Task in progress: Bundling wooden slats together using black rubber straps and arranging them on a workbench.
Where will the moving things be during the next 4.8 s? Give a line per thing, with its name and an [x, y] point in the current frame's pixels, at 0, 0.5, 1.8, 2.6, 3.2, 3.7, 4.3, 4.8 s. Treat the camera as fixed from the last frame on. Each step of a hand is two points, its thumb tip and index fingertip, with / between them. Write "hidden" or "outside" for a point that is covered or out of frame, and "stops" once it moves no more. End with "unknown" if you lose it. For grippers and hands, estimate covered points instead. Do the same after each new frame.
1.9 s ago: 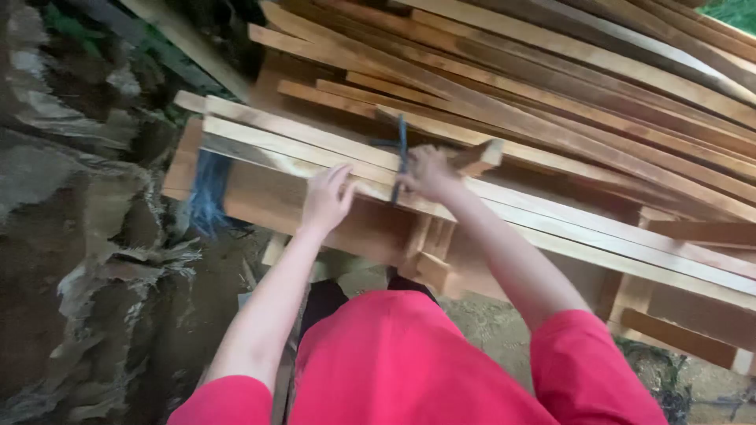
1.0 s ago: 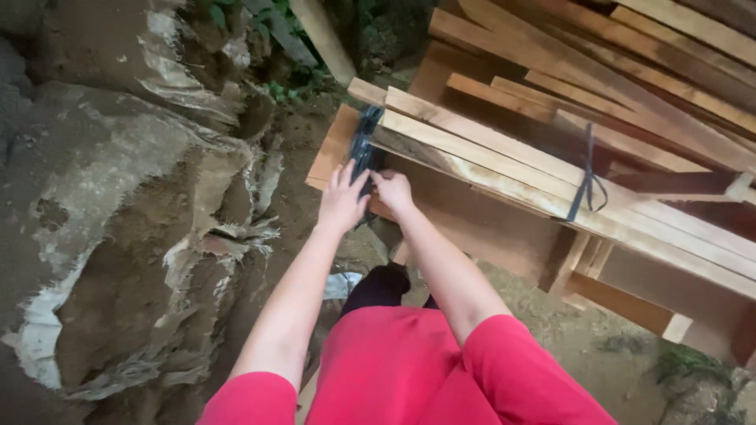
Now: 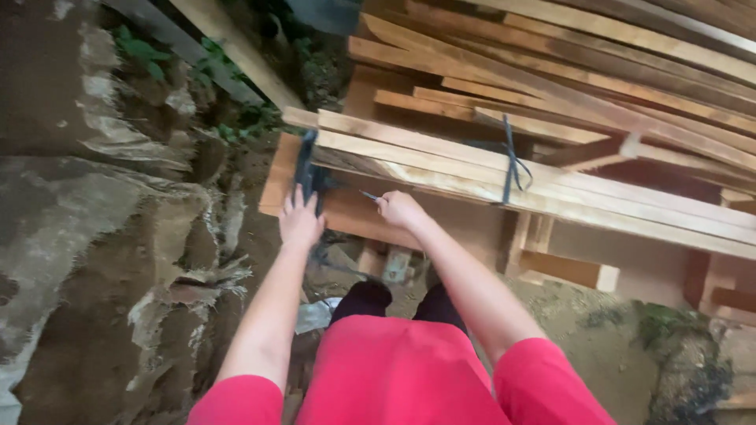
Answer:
bundle of pale wooden slats: [620, 207] [620, 207] [611, 233] [629, 237] [636, 238] [647, 237] [655, 241] [667, 241]
black rubber strap: [371, 197] [544, 242] [721, 250] [727, 254] [724, 258] [727, 253] [725, 255] [720, 251]
left hand: [323, 218]/[315, 195] [393, 204]/[385, 193] [650, 270]/[677, 215] [649, 273]/[679, 219] [652, 273]/[676, 220] [655, 269]/[676, 217] [669, 243]/[653, 227] [661, 277]/[690, 225]
right hand: [378, 199]/[382, 210] [510, 205]/[509, 202] [719, 243]/[721, 239] [722, 247]/[730, 241] [718, 248]/[730, 240] [721, 246]/[733, 239] [722, 255]/[725, 247] [718, 252]/[721, 242]

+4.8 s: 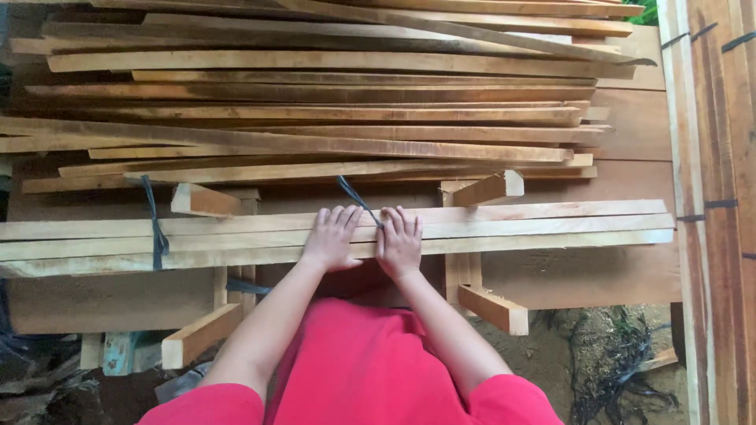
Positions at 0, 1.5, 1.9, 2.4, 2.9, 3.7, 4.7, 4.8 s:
bundle of pale wooden slats: [321, 236] [315, 249] [313, 251] [316, 244] stops
black rubber strap: [380, 228] [361, 288] [375, 219] [372, 218] [377, 221] [395, 236] [406, 221] [400, 213]
left hand: [356, 265]/[358, 209] [362, 268]/[356, 207] [358, 211]/[352, 219] [370, 226]/[360, 225] [379, 220]/[376, 225] [390, 223]/[391, 230] [396, 179]/[400, 189] [396, 194]/[398, 203]
right hand: [378, 230]/[381, 219] [385, 284]/[386, 287] [381, 288]/[387, 282] [375, 280]/[379, 281] [373, 281]/[375, 297] [389, 204]/[391, 224] [401, 234]/[393, 228] [398, 223]/[392, 220]

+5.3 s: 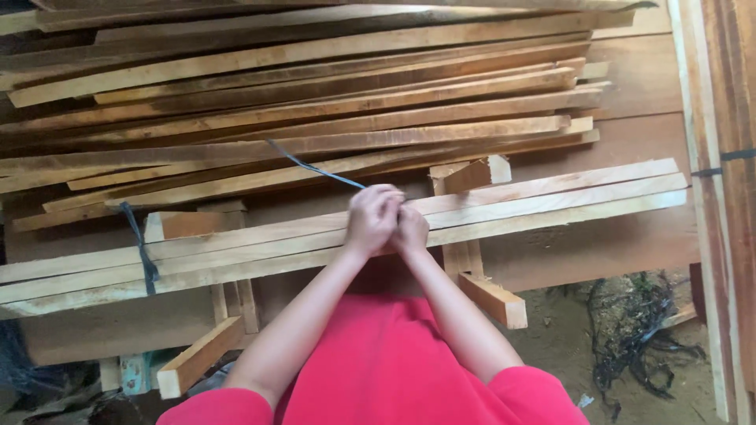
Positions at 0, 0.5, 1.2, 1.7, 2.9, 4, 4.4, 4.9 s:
black rubber strap: [369, 191] [392, 210] [390, 202] [385, 202] [392, 208] [393, 207] [391, 206] [388, 212]
left hand: [398, 197]/[402, 201] [386, 194]/[381, 209] [387, 203]/[385, 203] [385, 203]/[381, 203] [389, 197]/[385, 201] [389, 190]/[385, 196] [388, 188]/[385, 195] [384, 194]/[379, 191]
right hand: [392, 211]/[395, 220] [390, 199]/[391, 215] [390, 213]/[387, 196] [390, 210]/[388, 208] [392, 211]/[395, 212] [395, 201]/[396, 206] [390, 196]/[391, 209] [388, 222]/[394, 234]

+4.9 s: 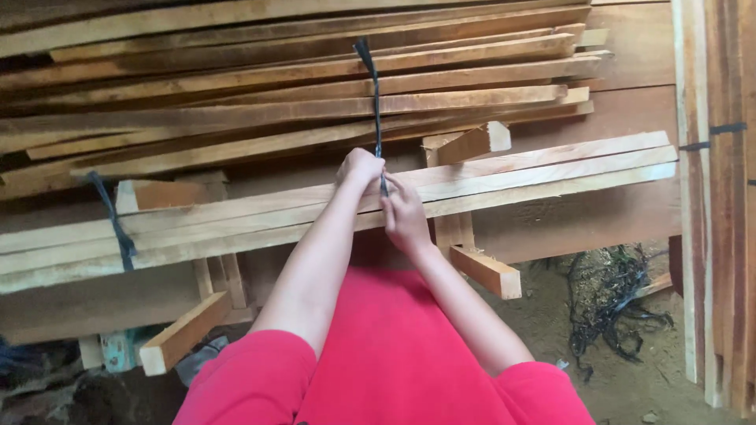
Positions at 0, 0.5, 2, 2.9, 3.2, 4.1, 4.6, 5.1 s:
black rubber strap: [384, 187] [382, 177] [380, 162] [383, 177] [383, 179] [384, 175] stops
right hand: [384, 196]/[390, 209] [374, 195]/[379, 202] [377, 185]/[378, 200] [369, 201]/[375, 202] [374, 199]/[376, 205] [397, 172]/[389, 191] [375, 195]/[375, 204] [387, 149]/[379, 157]

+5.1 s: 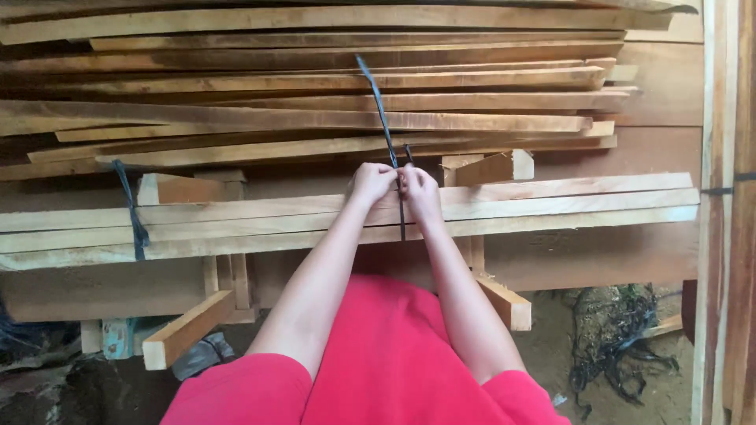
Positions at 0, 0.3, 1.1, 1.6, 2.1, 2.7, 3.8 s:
right hand: [404, 168]/[396, 174] [393, 180]/[396, 175] [404, 171]/[402, 173] [408, 169]/[415, 165] [406, 178]/[403, 168] [396, 182]/[401, 188] [403, 205]/[408, 214]

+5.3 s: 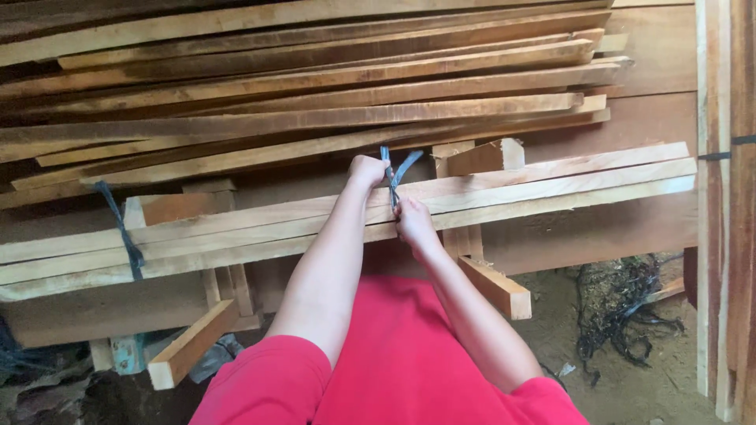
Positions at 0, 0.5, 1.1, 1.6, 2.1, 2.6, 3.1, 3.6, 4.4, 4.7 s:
bundle of pale wooden slats: [317, 223] [317, 223] [312, 220] [302, 219] [301, 216] [304, 232] [303, 264] [303, 261] [300, 266] [298, 272]
black rubber strap: [393, 191] [392, 187] [387, 194] [408, 184] [408, 184] [424, 193] [432, 252] [432, 247] [438, 250] [441, 249]
left hand: [397, 168]/[382, 172] [371, 165]/[369, 166] [333, 209]/[315, 191] [326, 206]/[317, 188] [326, 202]/[317, 183] [332, 236]/[322, 204] [309, 279]/[304, 239] [302, 279]/[294, 240] [304, 286]/[296, 242] [308, 287]/[302, 237]
right hand: [402, 202]/[396, 213] [391, 195]/[398, 185] [387, 185]/[397, 173] [342, 223]/[361, 198] [339, 213]/[361, 206] [345, 241]/[355, 202] [354, 268]/[351, 242] [347, 272]/[349, 235] [337, 297]/[346, 244] [301, 285]/[346, 260]

